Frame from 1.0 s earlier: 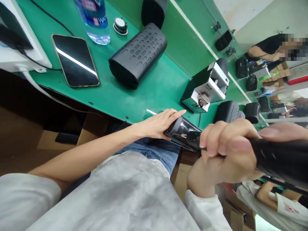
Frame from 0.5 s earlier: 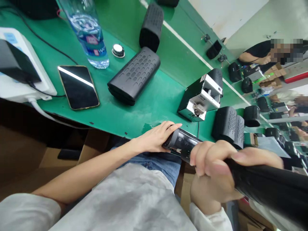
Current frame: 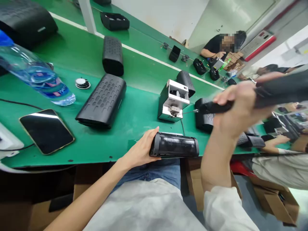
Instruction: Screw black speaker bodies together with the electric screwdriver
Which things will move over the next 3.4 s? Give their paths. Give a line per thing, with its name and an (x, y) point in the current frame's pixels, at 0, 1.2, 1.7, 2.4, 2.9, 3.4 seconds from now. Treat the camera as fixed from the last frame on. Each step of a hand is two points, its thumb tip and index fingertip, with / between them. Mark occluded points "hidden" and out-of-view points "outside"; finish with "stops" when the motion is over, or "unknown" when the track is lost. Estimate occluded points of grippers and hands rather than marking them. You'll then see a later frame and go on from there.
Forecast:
black electric screwdriver: (262, 95) hidden (214, 162) (252, 141) (237, 74) (240, 77)

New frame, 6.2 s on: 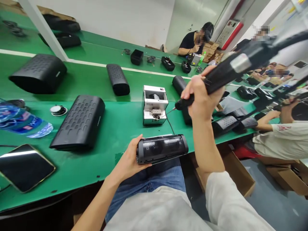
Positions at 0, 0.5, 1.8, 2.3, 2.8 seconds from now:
black electric screwdriver: (224, 74) (185, 65) (242, 143) (271, 147) outside
right hand: (196, 71)/(205, 77) (167, 69)/(170, 73) (213, 135)/(221, 138) unknown

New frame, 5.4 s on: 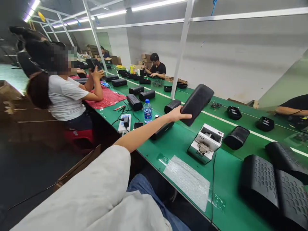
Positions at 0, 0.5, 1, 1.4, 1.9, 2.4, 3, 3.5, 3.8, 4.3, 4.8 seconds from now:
black electric screwdriver: hidden outside outside (247, 124) (236, 119) (213, 120) (203, 130) (204, 130) (205, 121) (237, 119) (235, 120)
black speaker body: (196, 105) (202, 170) (196, 178) (195, 176) (195, 175) (194, 172) (193, 177) (194, 176) (193, 173) (195, 176) (195, 176)
left hand: (190, 121)/(188, 114) (184, 169)/(198, 156) (178, 178)/(190, 152) (177, 179)/(185, 152) (178, 178)/(185, 151) (179, 180)/(186, 152) (177, 178)/(185, 155) (176, 179)/(185, 156) (178, 178)/(186, 154) stops

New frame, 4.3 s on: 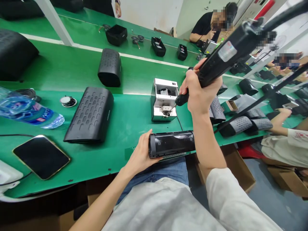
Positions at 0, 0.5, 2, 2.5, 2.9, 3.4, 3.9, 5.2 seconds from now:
black electric screwdriver: (219, 62) (212, 65) (195, 111) (232, 63) (214, 58) (227, 76) (247, 93) (272, 73)
left hand: (159, 156)/(152, 129) (160, 156)/(153, 129) (164, 163)/(155, 133) (160, 157)/(153, 131) stops
right hand: (194, 61)/(194, 71) (189, 62)/(190, 71) (172, 113)/(185, 108) (201, 61)/(206, 70) (191, 64)/(192, 66) (205, 69)/(209, 74) (226, 84)/(233, 89) (223, 74)/(233, 78)

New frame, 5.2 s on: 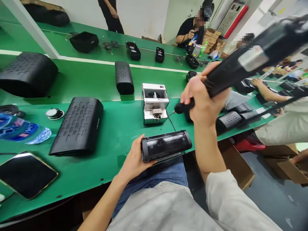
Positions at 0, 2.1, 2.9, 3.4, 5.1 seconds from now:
black electric screwdriver: (231, 71) hidden (192, 65) (186, 68) hidden

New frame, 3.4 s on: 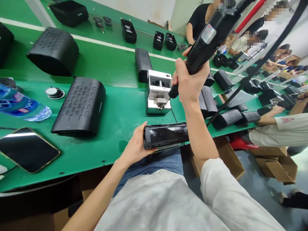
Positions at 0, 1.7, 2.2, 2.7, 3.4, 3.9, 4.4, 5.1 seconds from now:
black electric screwdriver: (201, 51) hidden hidden outside (203, 43) (205, 39) (199, 33) (195, 41)
black speaker body: (167, 135) hidden hidden (167, 137) (166, 136) (166, 136) (159, 136) (166, 136)

